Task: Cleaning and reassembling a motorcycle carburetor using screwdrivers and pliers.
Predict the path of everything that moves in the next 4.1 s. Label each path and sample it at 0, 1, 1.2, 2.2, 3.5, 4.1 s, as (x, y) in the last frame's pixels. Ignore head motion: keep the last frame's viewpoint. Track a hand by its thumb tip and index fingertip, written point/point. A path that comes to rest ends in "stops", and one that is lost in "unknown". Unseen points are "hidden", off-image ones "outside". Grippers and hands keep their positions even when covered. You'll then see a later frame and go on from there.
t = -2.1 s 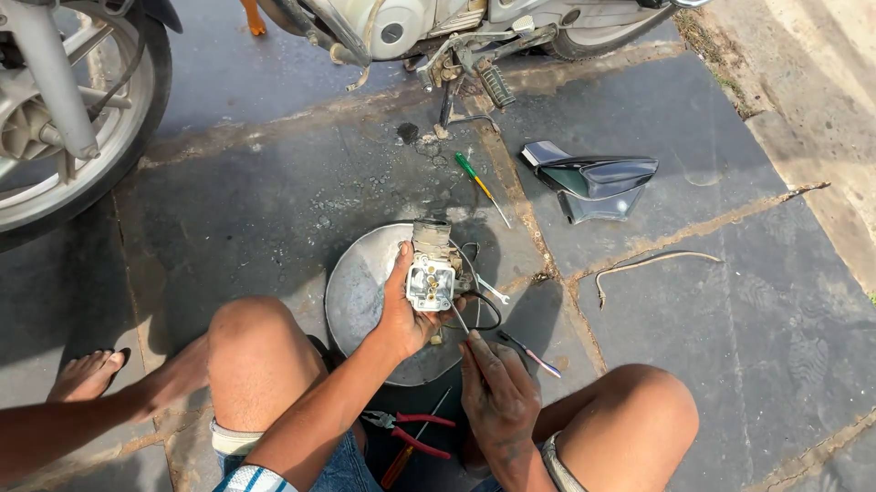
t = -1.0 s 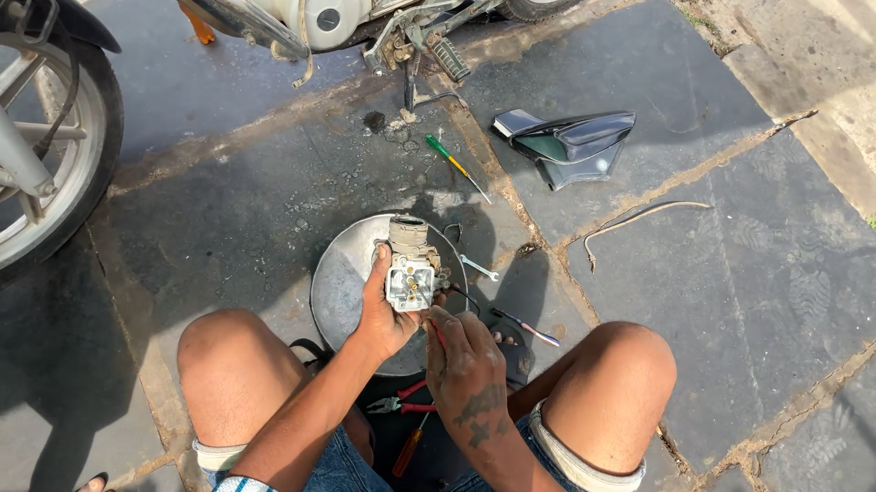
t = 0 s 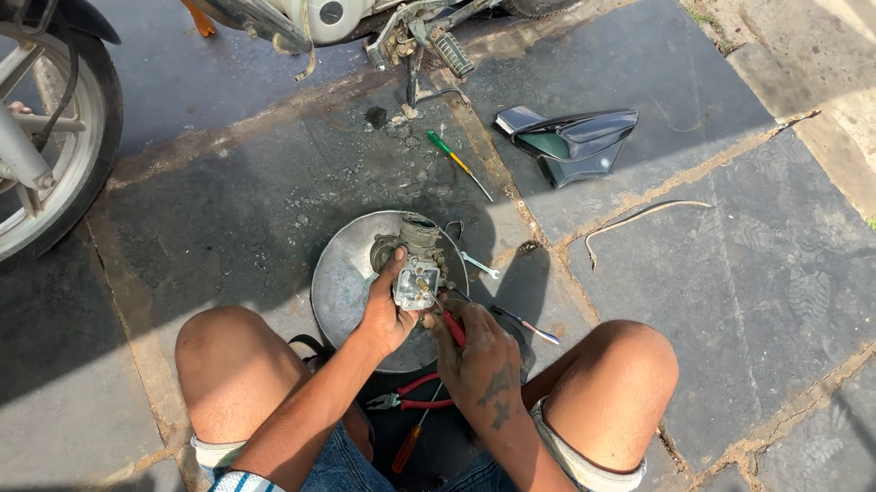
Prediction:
metal carburetor body: (416, 265) (414, 263) (416, 264) (400, 278) (414, 276) (415, 278)
small red screwdriver: (449, 321) (460, 320) (471, 335) (441, 304) (445, 315) (448, 313)
left hand: (396, 252)/(423, 256) (429, 274)/(413, 254) (430, 276)/(411, 259) (402, 258)/(416, 266) stops
right hand: (437, 322)/(449, 307) (458, 321)/(452, 324) (456, 325)/(459, 319) (452, 319)/(440, 301) (444, 323)/(446, 315) (452, 321)/(456, 309)

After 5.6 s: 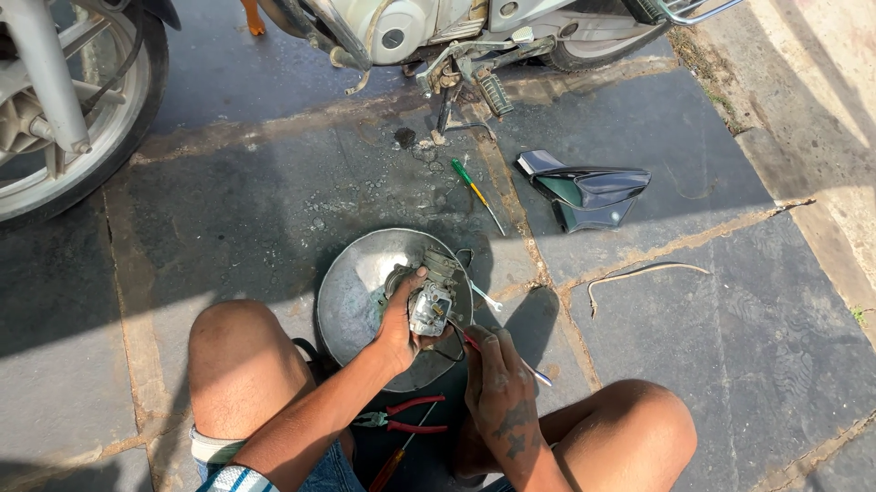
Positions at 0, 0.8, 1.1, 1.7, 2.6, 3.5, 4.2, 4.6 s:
left hand: (420, 270)/(440, 286) (421, 269)/(442, 286) (421, 269)/(444, 285) (411, 264)/(440, 278) (408, 262)/(439, 278) (401, 265)/(436, 277) (409, 271)/(440, 284) (419, 272)/(445, 285)
right hand: (466, 348)/(472, 332) (466, 345)/(472, 333) (465, 347)/(469, 334) (467, 349)/(481, 316) (457, 366)/(479, 355) (473, 353)/(477, 329) (483, 350)/(486, 325) (474, 350)/(480, 337)

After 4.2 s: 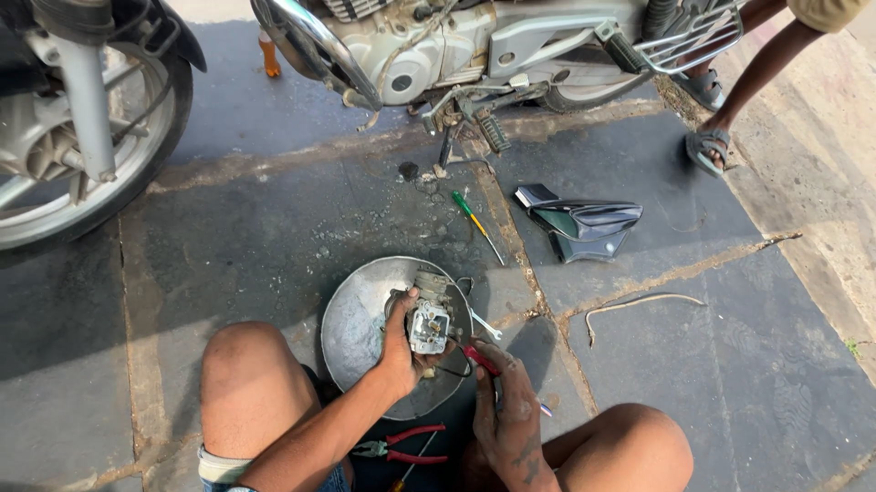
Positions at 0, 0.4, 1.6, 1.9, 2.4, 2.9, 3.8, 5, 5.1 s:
metal carburetor body: (428, 316) (434, 320) (428, 321) (428, 320) (425, 319) (428, 321) (450, 325) (385, 284) (387, 284)
small red screwdriver: (475, 355) (467, 357) (465, 359) (463, 358) (462, 360) (487, 369) (548, 400) stops
left hand: (411, 292)/(439, 306) (420, 293)/(445, 307) (415, 296)/(438, 308) (414, 297)/(438, 308) (412, 296)/(435, 308) (419, 299)/(435, 310) (471, 352)/(423, 284) (380, 263)/(389, 273) (381, 264)/(391, 272)
right hand: (481, 369)/(484, 345) (472, 370)/(478, 357) (466, 369)/(478, 350) (465, 372)/(469, 352) (462, 372)/(467, 354) (473, 364)/(479, 349) (490, 331)/(465, 323) (459, 349)/(443, 356) (460, 342)/(445, 347)

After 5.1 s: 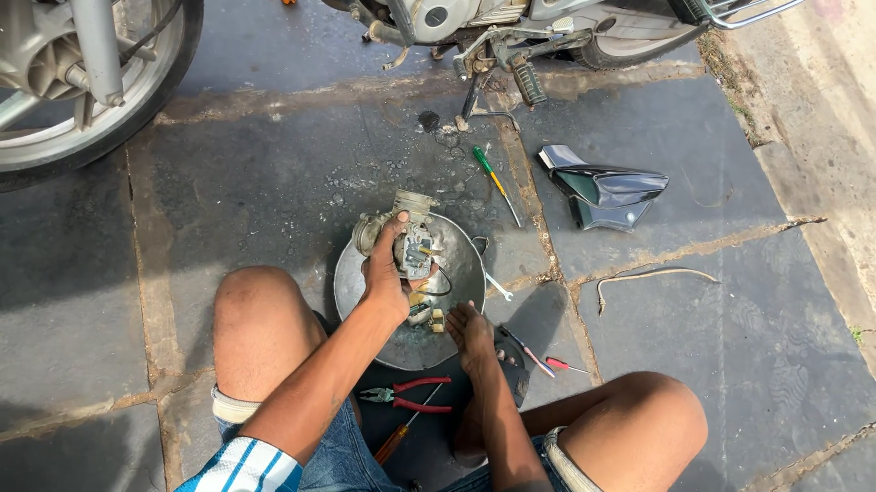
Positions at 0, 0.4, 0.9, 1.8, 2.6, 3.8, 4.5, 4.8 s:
metal carburetor body: (405, 238) (429, 245) (450, 254) (430, 243) (429, 248) (449, 259) (489, 277) (483, 285)
left hand: (401, 217)/(409, 226) (402, 219)/(438, 228) (436, 244)/(463, 246) (404, 211)/(444, 230) (400, 215)/(444, 231) (470, 281)/(430, 252) (501, 313)/(472, 254) (510, 317)/(470, 254)
right hand: (472, 302)/(457, 305) (468, 303)/(462, 304) (486, 283)/(473, 285) (493, 274)/(451, 300) (467, 316)/(476, 303) (438, 316)/(474, 277) (478, 322)/(473, 306) (458, 320)/(460, 295)

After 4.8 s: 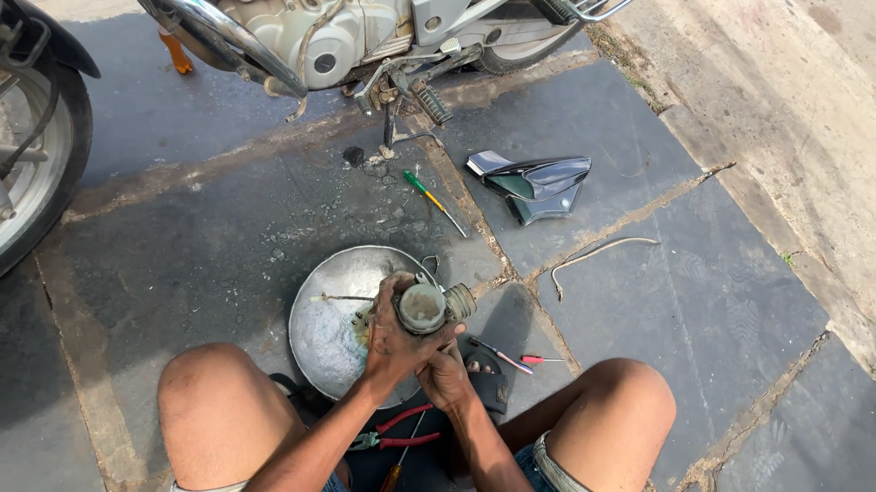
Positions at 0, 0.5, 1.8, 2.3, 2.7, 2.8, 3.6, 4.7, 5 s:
metal carburetor body: (430, 307) (414, 308) (413, 313) (398, 311) (339, 288) (338, 291) (382, 267) (371, 261) (362, 257)
large orange-handled screwdriver: (401, 462) (401, 462) hidden hidden hidden hidden (396, 379) (406, 362) (405, 364)
left hand: (462, 334)/(413, 279) (448, 325)/(410, 282) (441, 333)/(412, 287) (417, 312)/(370, 264) (348, 271)/(306, 291) (338, 273)/(308, 300) (335, 275)/(394, 277) (328, 248)/(371, 267) (317, 248)/(361, 268)
right hand: (417, 345)/(415, 320) (395, 368)/(399, 356) unknown

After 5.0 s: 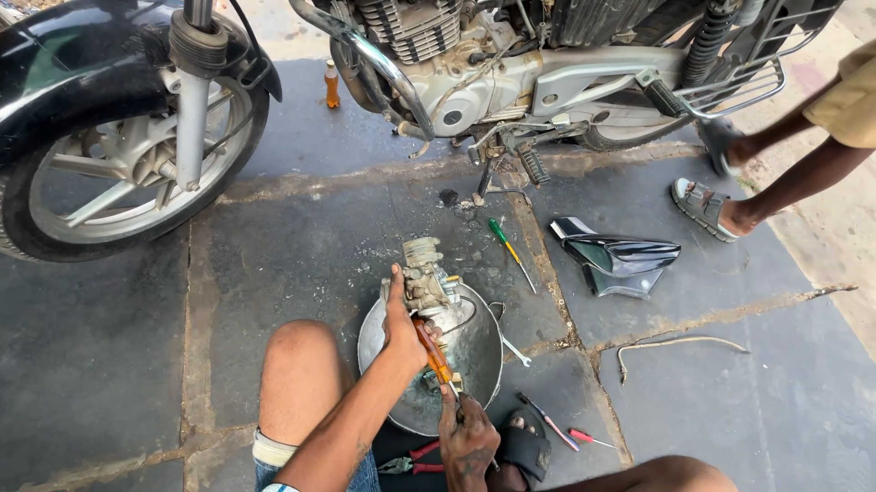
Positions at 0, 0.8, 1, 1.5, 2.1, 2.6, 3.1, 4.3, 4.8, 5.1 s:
metal carburetor body: (427, 283) (385, 262) (394, 265) (394, 266) (409, 274) (432, 282) (460, 304) (492, 347) stops
large orange-handled screwdriver: (448, 380) (429, 353) (446, 358) (450, 359) (456, 362) (474, 375) (509, 424) (532, 394) (521, 387) (500, 405)
left hand: (392, 266)/(423, 293) (356, 252)/(388, 271) (359, 257)/(391, 273) (360, 259)/(394, 275) (376, 264)/(401, 280) (396, 274)/(418, 295) (470, 312)/(436, 294) (466, 361)/(489, 319) (474, 339)/(489, 354) (481, 347)/(495, 358)
right hand: (447, 391)/(459, 403) (471, 402)/(466, 416) (507, 396)/(492, 405) (519, 398)/(500, 391) (517, 399)/(501, 392) (509, 393)/(493, 387) (519, 412)/(501, 402) (516, 375)/(514, 387) (534, 373)/(504, 374) (533, 372)/(484, 368)

